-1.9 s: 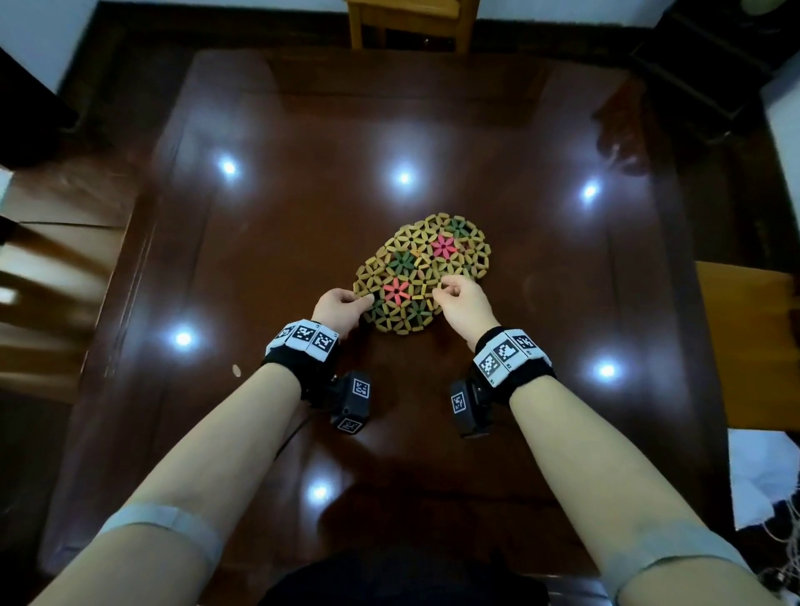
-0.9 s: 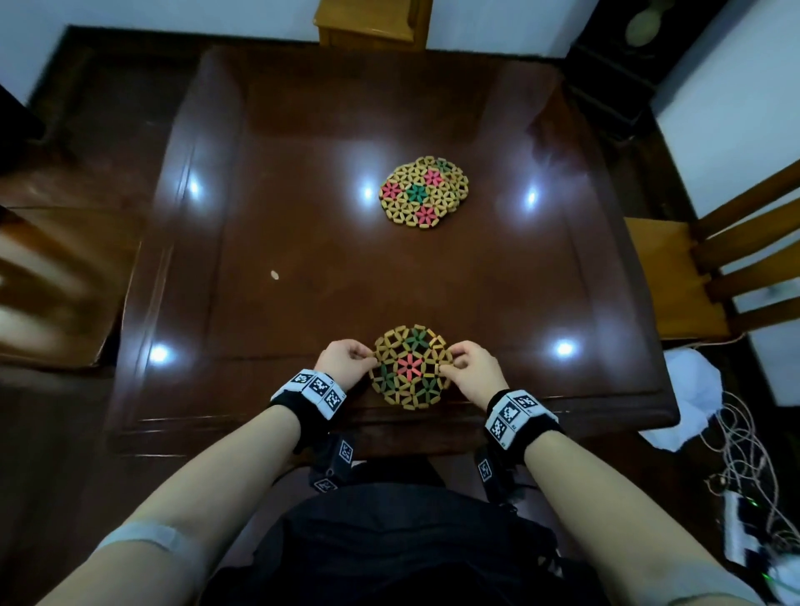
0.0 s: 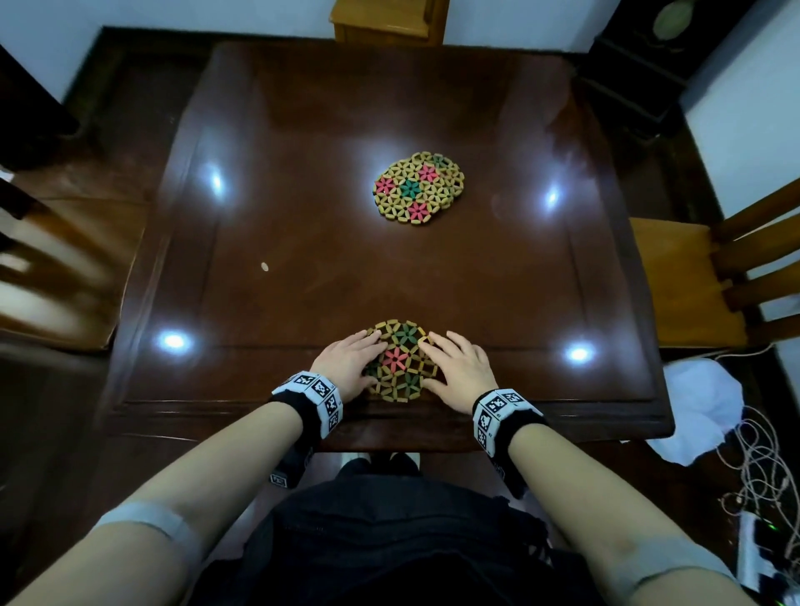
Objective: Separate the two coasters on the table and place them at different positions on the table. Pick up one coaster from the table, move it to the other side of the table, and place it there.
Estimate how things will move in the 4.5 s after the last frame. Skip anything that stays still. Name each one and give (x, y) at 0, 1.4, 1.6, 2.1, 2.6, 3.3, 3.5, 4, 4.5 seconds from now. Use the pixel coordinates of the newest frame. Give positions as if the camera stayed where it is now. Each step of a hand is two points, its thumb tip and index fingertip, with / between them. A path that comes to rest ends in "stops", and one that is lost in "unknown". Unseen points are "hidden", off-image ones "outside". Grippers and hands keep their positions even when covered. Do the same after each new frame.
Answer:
hexagonal wooden coaster with green center: (410, 190) (410, 190) (410, 190) (410, 190) (411, 197) (269, 256) (237, 276) (205, 267) (169, 259)
left hand: (378, 374)/(387, 334) (332, 321)/(340, 303) (348, 273)/(359, 266) (393, 225)/(396, 198) (379, 213)/(374, 191) (218, 255)/(214, 264) (177, 268)/(167, 275) (138, 253)/(151, 243) (122, 223)/(141, 228)
right hand: (423, 374)/(421, 337) (463, 357)/(458, 332) (472, 304)/(463, 293) (439, 211)/(442, 213) (423, 193)/(422, 200) (252, 268)/(258, 280) (234, 283)/(249, 280) (192, 276)/(199, 270) (137, 269)/(173, 253)

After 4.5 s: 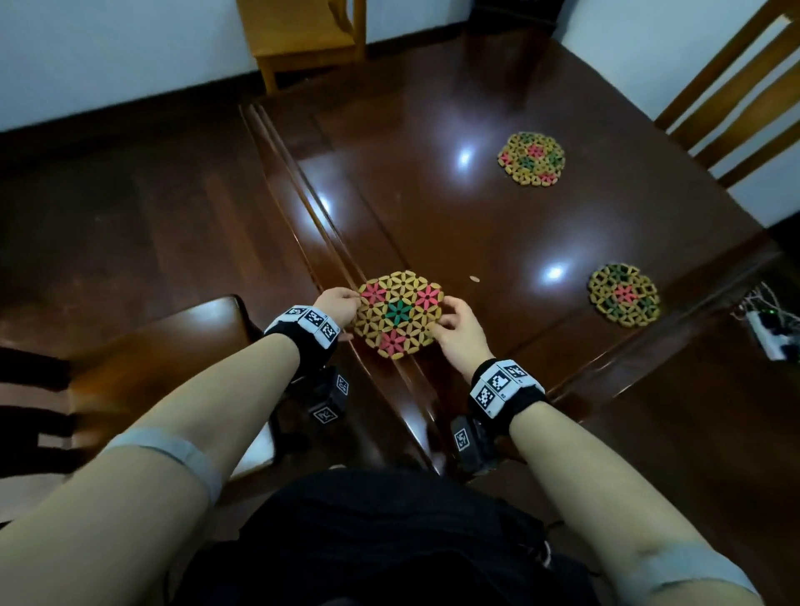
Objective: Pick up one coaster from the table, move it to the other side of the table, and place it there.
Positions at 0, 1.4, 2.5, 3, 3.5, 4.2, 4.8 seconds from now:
hexagonal wooden coaster with green center: (398, 314) (403, 232) (379, 231) (377, 226) stops
left hand: (358, 298)/(363, 297) (390, 210)/(388, 207) (360, 216)/(391, 211) (363, 210)/(391, 203) (347, 220)/(385, 199) (346, 221)/(384, 201) (348, 193)/(367, 183)
right hand: (428, 324)/(437, 297) (419, 251)/(435, 248) (370, 253)/(405, 235) (372, 253)/(413, 231) (370, 257)/(415, 237) (371, 260)/(414, 238) (381, 230)/(425, 210)

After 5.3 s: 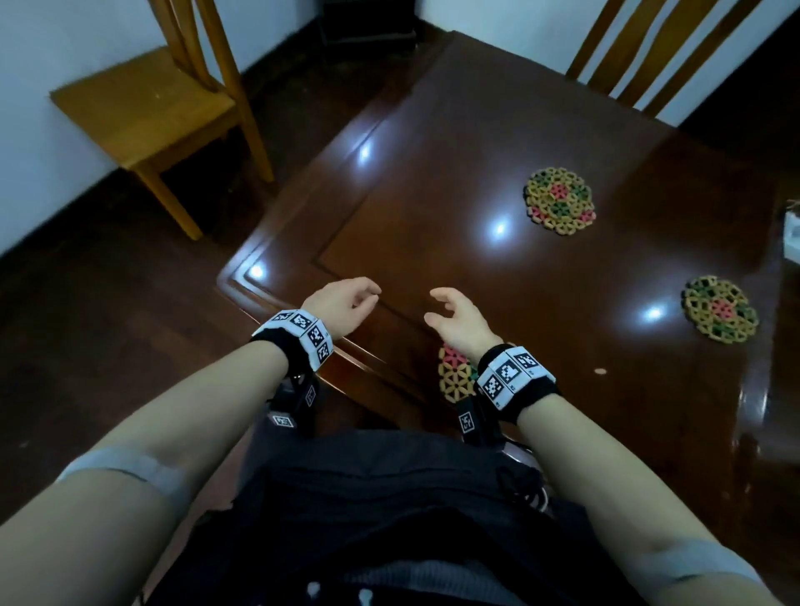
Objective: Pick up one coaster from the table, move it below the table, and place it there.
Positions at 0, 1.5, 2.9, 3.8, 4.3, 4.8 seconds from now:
round wooden coaster with pink center: (558, 194) (558, 194) (559, 189) (530, 164) (437, 142) (408, 136)
left hand: (377, 297)/(381, 293) (265, 105)/(269, 115) (551, 165)/(563, 166) (546, 139)/(550, 153) (451, 120)/(460, 126) (425, 118)/(433, 119)
right hand: (427, 314)/(428, 292) (290, 152)/(294, 156) (540, 192)/(557, 213) (531, 172)/(534, 181) (433, 157)/(437, 161) (392, 149)/(407, 165)

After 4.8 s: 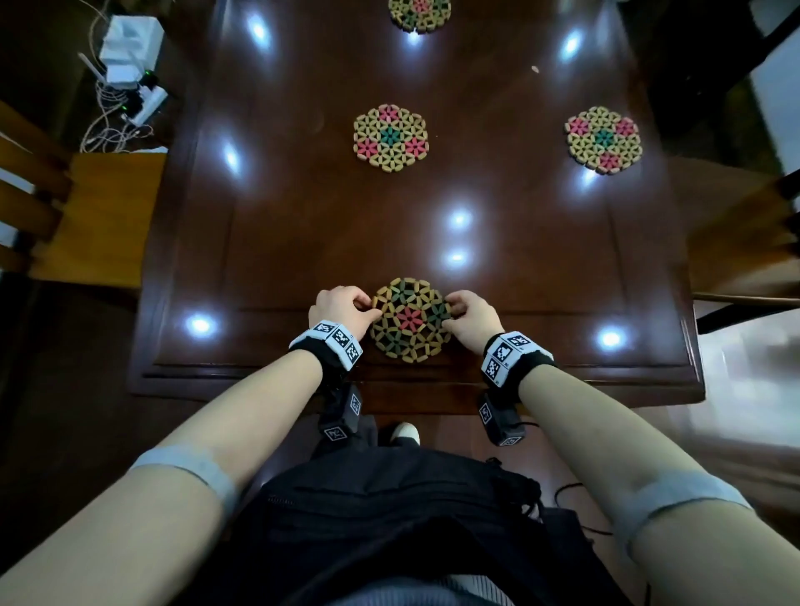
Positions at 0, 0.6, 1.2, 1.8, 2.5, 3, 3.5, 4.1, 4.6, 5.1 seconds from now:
left hand: (382, 308)/(369, 303) (391, 332)/(385, 288) (392, 332)/(390, 287) (384, 327)/(386, 290) (383, 325)/(387, 289) (353, 302)/(344, 286) (206, 313)/(208, 318) (46, 313)/(53, 324) (83, 213)/(91, 227) (182, 176)/(192, 188)
right hand: (445, 323)/(447, 300) (429, 332)/(442, 300) (431, 335)/(449, 304) (423, 341)/(454, 317) (421, 344)/(454, 319) (428, 323)/(460, 304) (278, 332)/(287, 330) (116, 333)/(134, 334) (116, 245)/(130, 252) (201, 244)/(210, 249)

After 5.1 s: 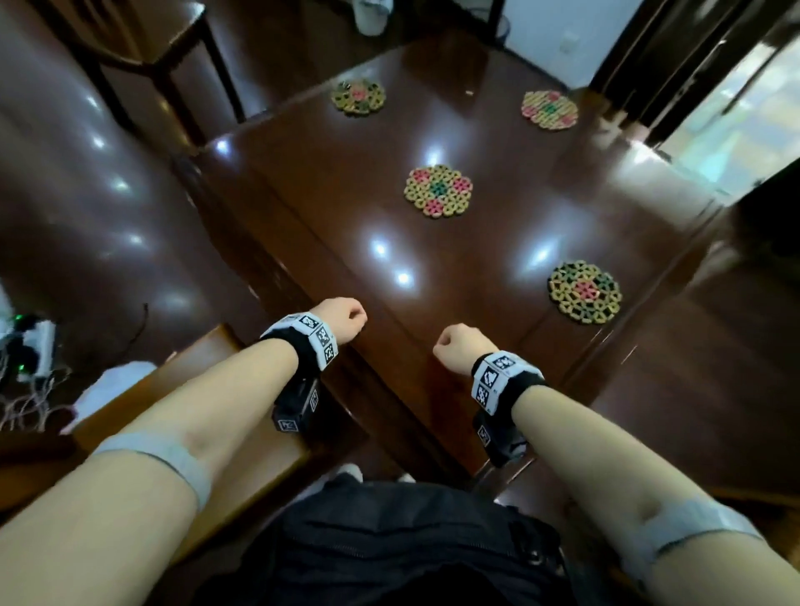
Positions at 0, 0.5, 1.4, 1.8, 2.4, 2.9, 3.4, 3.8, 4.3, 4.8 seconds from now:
hexagonal wooden coaster with green center: (438, 190) (438, 190) (426, 205) (400, 226) (393, 230) (394, 232) (366, 248) (344, 265) (339, 270) (337, 270)
left hand: (362, 315)/(365, 321) (384, 259)/(384, 263) (412, 181)/(406, 185) (418, 197)/(420, 197) (366, 225)/(369, 214) (372, 240)/(393, 215) (338, 255)/(377, 226) (324, 257)/(353, 241) (322, 263)/(351, 244) (319, 263)/(349, 246)
right hand: (436, 348)/(434, 350) (451, 299)/(445, 301) (447, 201)/(474, 204) (416, 234)/(412, 250) (414, 266)/(423, 254) (396, 256)/(414, 240) (370, 274)/(399, 248) (361, 291)/(377, 262) (355, 297)/(373, 267) (354, 296)/(370, 267)

